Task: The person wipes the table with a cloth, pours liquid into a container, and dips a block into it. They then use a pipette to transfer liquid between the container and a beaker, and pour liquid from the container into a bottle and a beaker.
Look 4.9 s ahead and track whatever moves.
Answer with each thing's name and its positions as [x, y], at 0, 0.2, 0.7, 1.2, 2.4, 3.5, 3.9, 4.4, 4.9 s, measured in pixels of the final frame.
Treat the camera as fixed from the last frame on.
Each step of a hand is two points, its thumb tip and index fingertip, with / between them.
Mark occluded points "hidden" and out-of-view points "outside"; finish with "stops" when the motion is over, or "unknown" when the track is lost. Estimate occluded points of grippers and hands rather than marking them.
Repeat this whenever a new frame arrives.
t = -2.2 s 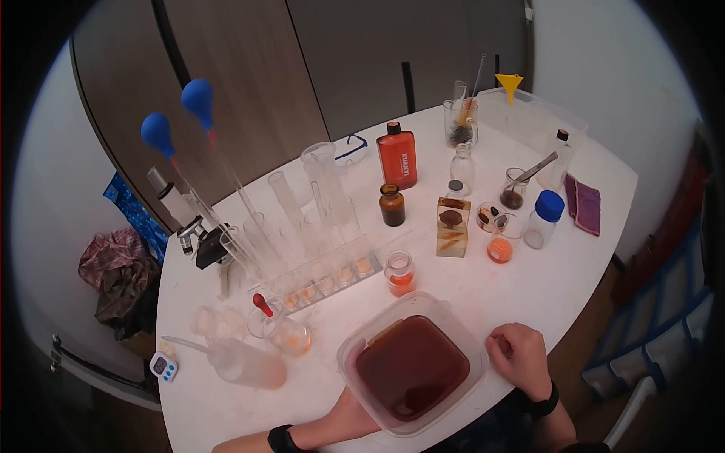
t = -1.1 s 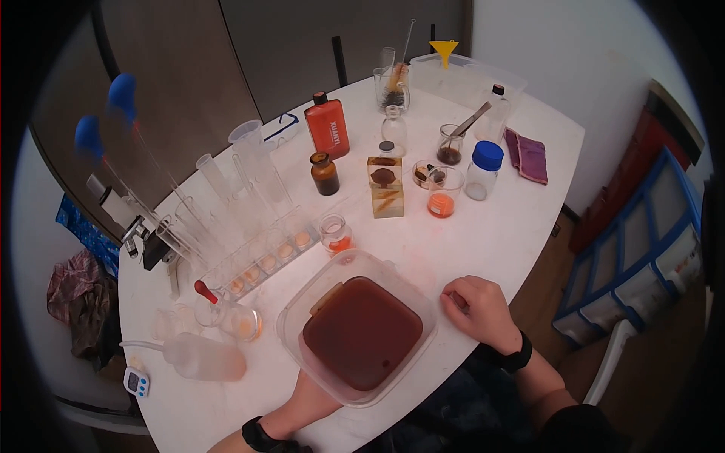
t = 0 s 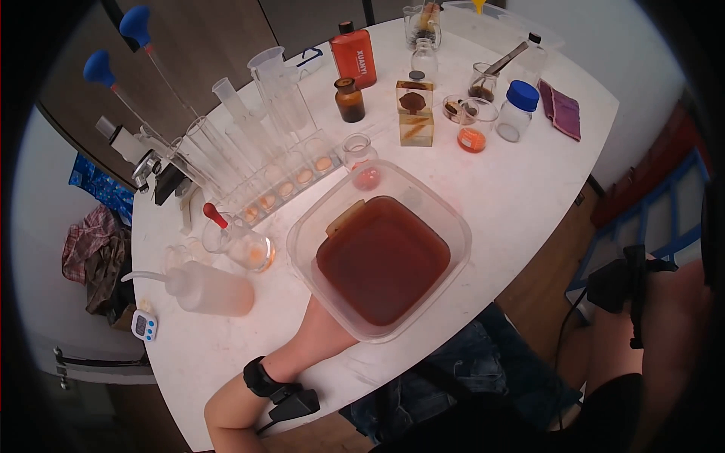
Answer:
square clear plastic container: [381, 254] [381, 256] [381, 256] [381, 257] [380, 255] [387, 251] [413, 250] [421, 252] [426, 247]
small glass beaker: [475, 127] [475, 127] [475, 127] [475, 127] [488, 137] [505, 210] [526, 207] [529, 210] [534, 214]

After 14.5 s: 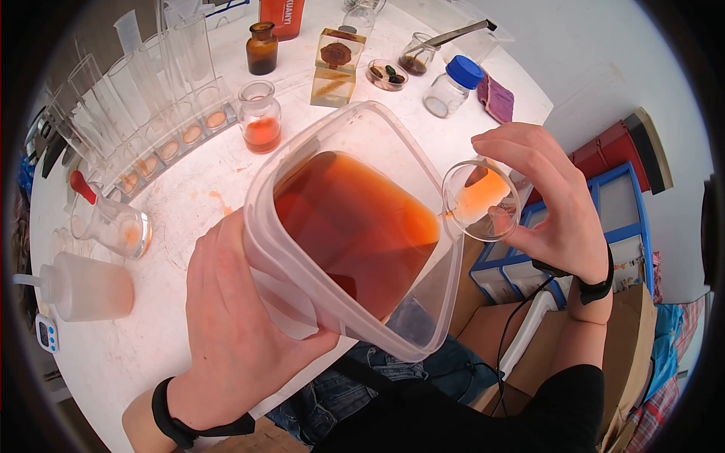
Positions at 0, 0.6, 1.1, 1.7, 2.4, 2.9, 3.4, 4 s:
left hand: [338, 322]/[268, 210] [317, 317]/[260, 210] [317, 317]/[259, 210] [314, 316]/[257, 210] [338, 323]/[267, 212] [325, 321]/[262, 210] stops

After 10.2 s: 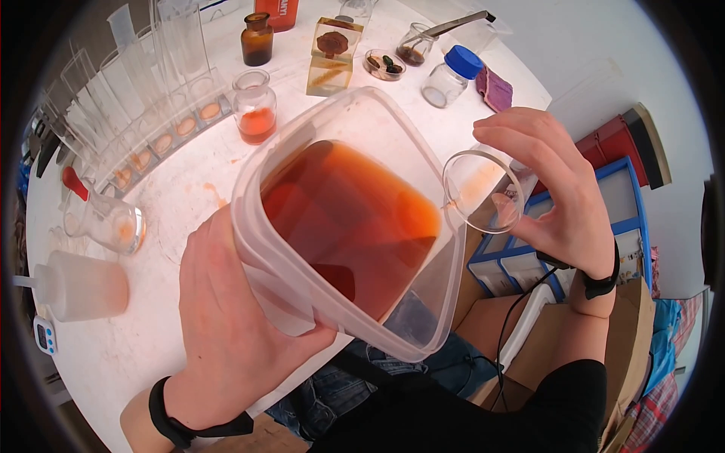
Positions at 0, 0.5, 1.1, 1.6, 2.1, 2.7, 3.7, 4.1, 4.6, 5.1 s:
square clear plastic container: [349, 227] [347, 227] [306, 220] [278, 243] [281, 282] [283, 247] [264, 222] [266, 219] [279, 250] [291, 252]
small glass beaker: [489, 187] [489, 185] [492, 107] [445, 38] [415, 25] [447, 83] [473, 212] [493, 136] [445, 68] [363, 90]
right hand: [495, 200]/[486, 142] [491, 203]/[487, 140] [493, 130]/[481, 60] [455, 60]/outside [439, 54]/outside [447, 113]/[453, 58] [452, 247]/outside [482, 183]/outside [451, 99]/[427, 6] [393, 122]/[350, 41]

